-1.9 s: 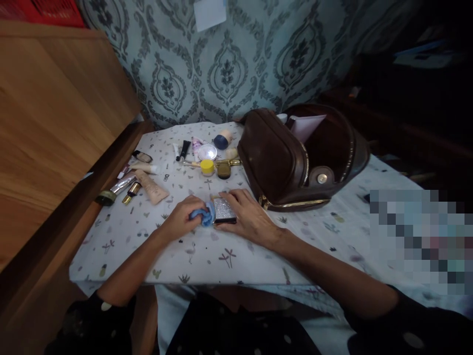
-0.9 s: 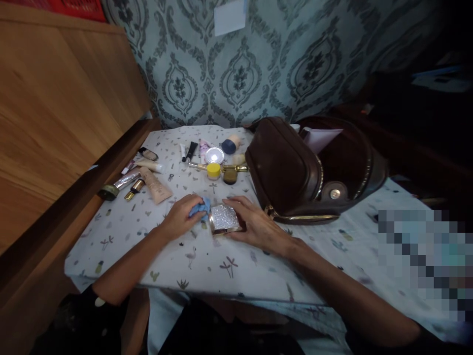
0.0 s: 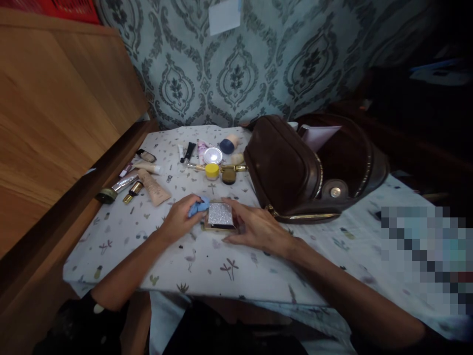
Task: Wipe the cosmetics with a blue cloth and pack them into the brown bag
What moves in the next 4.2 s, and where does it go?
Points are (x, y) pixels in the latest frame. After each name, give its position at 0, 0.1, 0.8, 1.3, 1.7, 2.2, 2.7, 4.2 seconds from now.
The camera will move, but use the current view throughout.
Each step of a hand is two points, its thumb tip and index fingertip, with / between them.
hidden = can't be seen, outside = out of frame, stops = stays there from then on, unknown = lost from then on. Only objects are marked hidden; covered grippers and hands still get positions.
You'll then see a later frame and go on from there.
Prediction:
blue cloth: (199, 208) (200, 208) (199, 205) (199, 200) (216, 193) (218, 189) (215, 214) (218, 221)
glittery square compact: (220, 216) (221, 217) (222, 215) (225, 206) (229, 207) (230, 205) (226, 203) (221, 201)
left hand: (204, 211)/(202, 209) (205, 212)/(203, 210) (205, 205)/(203, 206) (211, 199)/(205, 199) (212, 201)/(219, 195) (215, 198)/(221, 187) (210, 219)/(213, 217) (213, 221)/(224, 224)
right hand: (226, 236)/(221, 200) (227, 232)/(224, 199) (226, 228)/(223, 203) (226, 219)/(225, 200) (231, 215)/(240, 221) (233, 204)/(243, 214) (232, 202)/(240, 212) (232, 206)/(225, 190)

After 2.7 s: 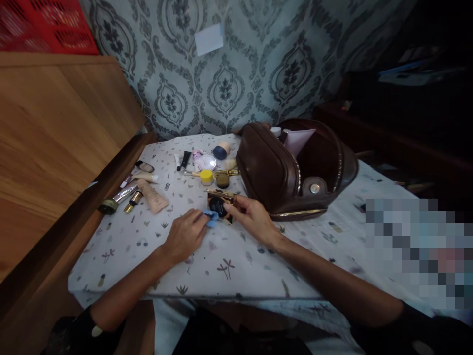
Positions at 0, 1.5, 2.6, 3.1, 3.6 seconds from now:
blue cloth: (211, 217) (213, 224) (198, 208) (198, 213) (193, 216)
glittery square compact: (220, 206) (215, 204) (218, 200) (221, 196) (218, 203)
left hand: (206, 222)/(209, 220) (208, 224)/(219, 226) (197, 211)/(203, 209) (204, 216)/(203, 213) (203, 210)/(202, 204)
right hand: (224, 204)/(233, 213) (224, 208)/(218, 194) (226, 203)/(227, 194) (234, 200)/(232, 193) (246, 214)/(232, 186)

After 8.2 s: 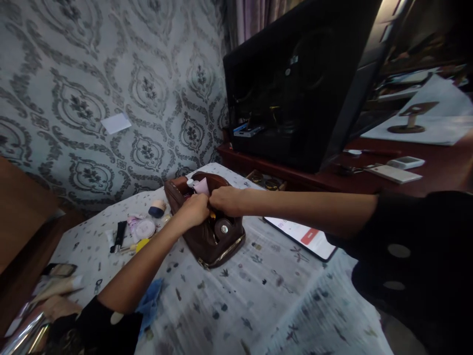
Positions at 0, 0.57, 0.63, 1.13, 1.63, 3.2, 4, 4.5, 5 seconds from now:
blue cloth: (150, 304) (150, 304) (150, 304) (150, 304) (150, 304) (123, 325) (124, 324) (123, 325) (117, 328)
foundation bottle with black cap: (60, 269) (60, 269) (60, 269) (60, 269) (60, 269) hidden (82, 245) (92, 244) (96, 252)
left hand: (203, 209)/(205, 210) (204, 239)/(220, 237) (199, 241)/(223, 238) (202, 246)/(224, 238) (198, 266)/(217, 246) unknown

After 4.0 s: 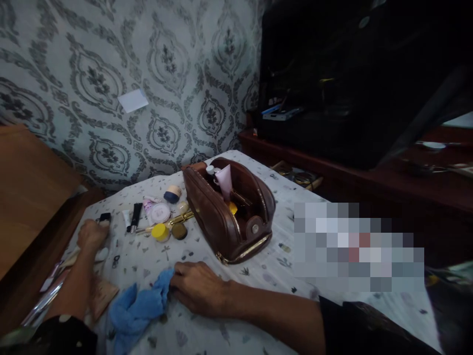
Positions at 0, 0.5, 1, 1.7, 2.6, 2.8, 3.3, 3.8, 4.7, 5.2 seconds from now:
blue cloth: (140, 308) (135, 311) (128, 316) (127, 316) (129, 329) (129, 329) (141, 336) (167, 319) (181, 328) (183, 314)
foundation bottle with black cap: (103, 221) (111, 221) (115, 229) (133, 241) (148, 264) (152, 280) (161, 293) (179, 270) (180, 280) (181, 280)
left hand: (111, 220)/(104, 221) (112, 226)/(107, 223) (114, 239)/(110, 231) (132, 249)/(130, 245) (137, 278)/(142, 263) (137, 302)/(147, 283) (147, 317)/(149, 289) (171, 300)/(173, 270) (169, 265)/(169, 258) (165, 276)/(162, 266)
right hand: (176, 294)/(175, 289) (176, 289)/(174, 291) (174, 288)/(175, 295) (175, 288)/(174, 295) (165, 268)/(159, 260) (159, 273)/(154, 259) (170, 297)/(166, 283) (171, 284)/(174, 265) (173, 321)/(176, 284) (177, 305)/(178, 267)

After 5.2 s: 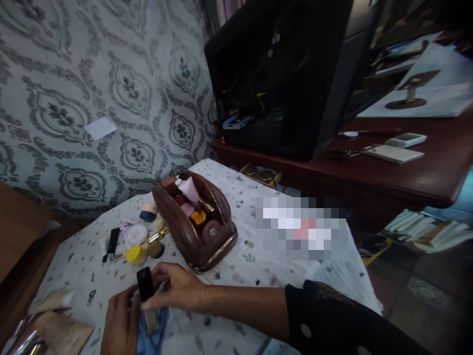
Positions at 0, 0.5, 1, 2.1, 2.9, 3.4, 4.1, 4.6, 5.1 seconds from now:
blue cloth: (151, 333) (132, 323) (146, 298) (138, 302) (138, 297) (151, 295) (158, 305) (146, 315) (150, 325)
foundation bottle with black cap: (148, 299) (156, 285) (159, 284) (161, 306) (158, 305) (157, 287) (159, 280) (152, 283) (149, 293)
left hand: (137, 300)/(138, 290) (130, 306)/(129, 298) (153, 296)/(145, 284) (138, 284)/(142, 280) (131, 283)/(142, 276) (147, 293)/(148, 284) (148, 300)/(151, 292) (134, 291)/(138, 292) (143, 289)/(140, 269)
right hand: (138, 324)/(147, 286) (148, 275)/(151, 283) (151, 273)/(155, 277) (139, 288)/(147, 313) (141, 283)/(149, 309) (147, 273)/(154, 284) (153, 265)/(155, 278) (150, 267)/(151, 269) (141, 290)/(150, 261)

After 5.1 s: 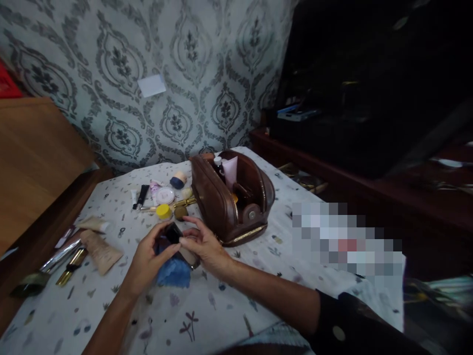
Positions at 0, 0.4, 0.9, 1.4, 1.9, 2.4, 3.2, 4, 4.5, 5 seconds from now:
foundation bottle with black cap: (182, 246) (181, 238) (239, 166) (254, 188) (260, 192) (260, 192) (257, 198) (257, 196) (256, 192) (260, 188)
left hand: (178, 240)/(175, 223) (180, 241)/(178, 215) (243, 165)/(237, 146) (251, 192)/(252, 177) (256, 200)/(258, 184) (255, 201)/(257, 186) (251, 205)/(255, 195) (246, 203)/(256, 194) (245, 194)/(249, 195) (263, 201)/(260, 196)
right hand: (179, 240)/(183, 220) (183, 238)/(178, 225) (263, 219)/(251, 213) (279, 231)/(264, 225) (279, 232)/(264, 225) (282, 224)/(262, 217) (284, 219)/(270, 222) (283, 222)/(259, 218) (273, 222)/(263, 221) (281, 226)/(264, 224)

